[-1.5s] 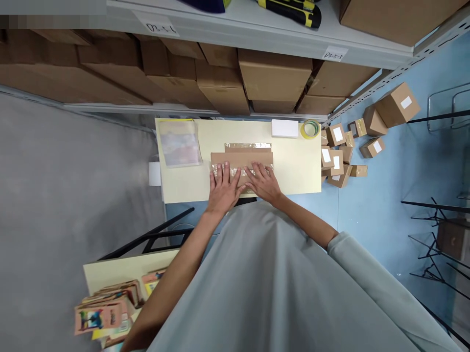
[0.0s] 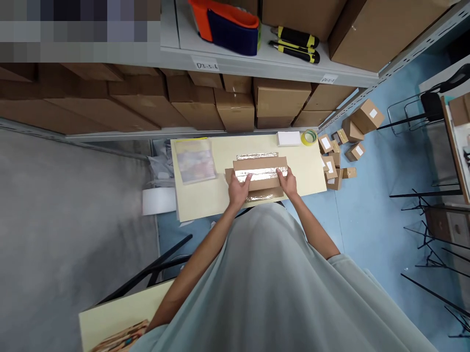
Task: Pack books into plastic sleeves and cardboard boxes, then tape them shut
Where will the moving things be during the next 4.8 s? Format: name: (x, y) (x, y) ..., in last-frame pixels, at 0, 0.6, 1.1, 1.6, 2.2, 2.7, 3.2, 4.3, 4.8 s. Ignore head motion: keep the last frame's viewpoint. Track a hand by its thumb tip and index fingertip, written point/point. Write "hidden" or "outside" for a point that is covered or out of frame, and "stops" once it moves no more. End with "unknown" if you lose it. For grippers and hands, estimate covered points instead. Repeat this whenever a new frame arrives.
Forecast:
left hand: (250, 174)/(239, 169) (245, 172)/(231, 167) (251, 171)/(237, 170) (242, 172)/(238, 167) (242, 185)/(239, 182) (232, 164)/(229, 161) (230, 180)/(225, 174) (251, 194)/(235, 173) (246, 190)/(233, 169)
right hand: (279, 169)/(281, 164) (274, 171)/(286, 161) (280, 165)/(287, 161) (288, 164)/(284, 164) (285, 181)/(281, 180) (288, 161)/(283, 165) (286, 171)/(289, 168) (276, 188)/(286, 170) (274, 184)/(283, 166)

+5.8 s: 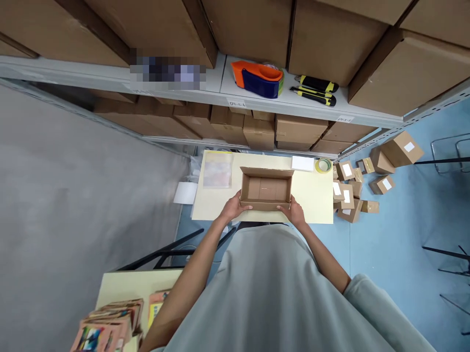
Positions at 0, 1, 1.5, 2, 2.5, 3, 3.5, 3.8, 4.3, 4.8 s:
book in a translucent plastic sleeve: (218, 169) (211, 172) (210, 172) (177, 169) (202, 181) (261, 187) (262, 187) (261, 192) (261, 192) (258, 184)
left hand: (255, 206)/(246, 190) (202, 181)/(200, 176) (205, 175)/(205, 175) (172, 176)/(184, 176) (204, 193)/(218, 186) (258, 195)/(263, 183) (254, 190)/(261, 186) (255, 190)/(258, 191) (260, 188)/(262, 184) (232, 189)/(221, 177)
right hand: (277, 207)/(288, 194) (211, 185)/(217, 181) (199, 184)/(211, 177) unknown

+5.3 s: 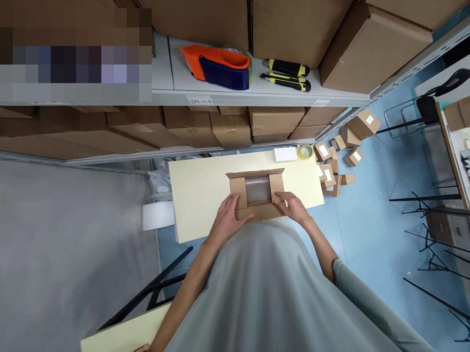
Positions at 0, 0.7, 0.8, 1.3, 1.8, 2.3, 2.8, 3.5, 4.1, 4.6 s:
orange and blue tape dispenser: (218, 66) (218, 66) (218, 66) (218, 66) (218, 66) (218, 66) (218, 66) (213, 64) (225, 118) (258, 190)
left hand: (251, 214)/(240, 192) (242, 196)/(225, 176) (244, 193)/(220, 170) (242, 196)/(239, 189) (238, 188)/(236, 186) stops
right hand: (276, 202)/(274, 194) (280, 191)/(281, 171) (280, 189)/(284, 165) (279, 189)/(280, 181) (278, 182)/(279, 179) (279, 182)/(279, 179) (273, 169)/(274, 163) (207, 77)/(230, 71) (219, 135)/(239, 133) (258, 202)/(269, 195)

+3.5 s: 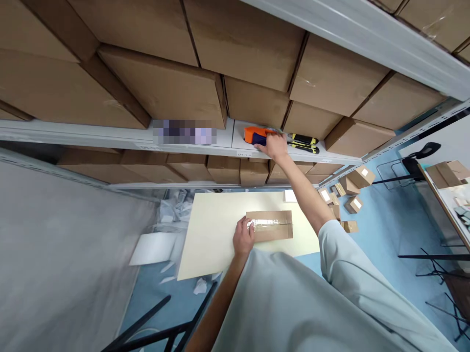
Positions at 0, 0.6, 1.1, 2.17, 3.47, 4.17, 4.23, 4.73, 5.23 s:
orange and blue tape dispenser: (258, 137) (262, 169) (274, 226) (276, 229) (281, 230) (280, 230) (283, 227) (276, 223) (273, 223)
left hand: (251, 224)/(252, 221) (253, 224)/(254, 220) (253, 223)/(254, 220) (263, 230)/(261, 232) (263, 230)/(262, 222) (251, 230)/(240, 219) (247, 229)/(236, 219) (242, 226)/(233, 218) (248, 226)/(239, 220)
right hand: (253, 143)/(267, 140) (257, 180)/(268, 178) (274, 237)/(282, 232) (277, 241)/(285, 234) (283, 243)/(293, 235) (280, 244)/(290, 237) (281, 241)/(291, 236) (274, 233)/(286, 229) (271, 233)/(284, 228)

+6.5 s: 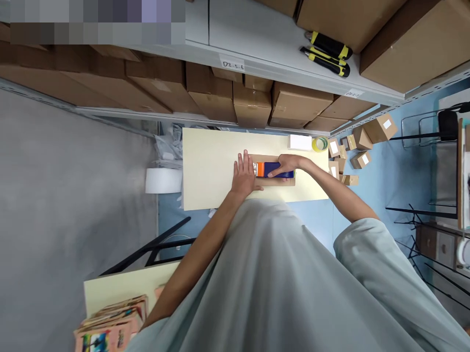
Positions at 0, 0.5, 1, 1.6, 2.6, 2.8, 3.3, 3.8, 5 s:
orange and blue tape dispenser: (274, 170) (277, 171) (324, 172) (310, 173) (283, 74) (264, 41) (258, 27) (276, 50) (276, 50)
left hand: (269, 186)/(252, 155) (268, 186)/(249, 155) (269, 187)/(247, 154) (267, 187)/(246, 154) (257, 186)/(248, 153) (257, 186)/(248, 154) (257, 187)/(249, 154) (262, 186)/(245, 155) (262, 167)/(241, 158)
right hand: (266, 182)/(280, 177) (271, 182)/(281, 176) (319, 179)/(327, 179) (303, 180)/(313, 180) (278, 90)/(294, 82) (259, 58)/(279, 49) (248, 35)/(274, 12) (266, 181)/(264, 165) (286, 165)/(290, 158)

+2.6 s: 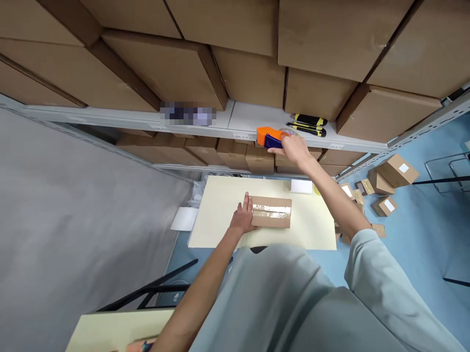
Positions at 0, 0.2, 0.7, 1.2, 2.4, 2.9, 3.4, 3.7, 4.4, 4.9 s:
small brown cardboard box: (270, 212) (271, 212) (270, 212) (270, 211) (269, 213) (290, 221) stops
orange and blue tape dispenser: (273, 139) (260, 122) (256, 117) (266, 127) stops
left hand: (257, 228)/(251, 196) (257, 228)/(252, 196) (256, 228)/(252, 196) (261, 228)/(249, 198) (261, 209)/(245, 200) (280, 218)/(263, 209) (279, 220)/(264, 206) (289, 231)/(285, 214) (286, 234)/(286, 217) (277, 226)/(271, 216)
right hand: (267, 150)/(281, 142) (254, 133)/(270, 125) (246, 123)/(265, 109) (262, 223)/(263, 207) (283, 207)/(291, 200) (299, 218)/(314, 207) (307, 219)/(317, 208) (298, 228)/(298, 213) (297, 231)/(296, 216) (307, 223)/(311, 214)

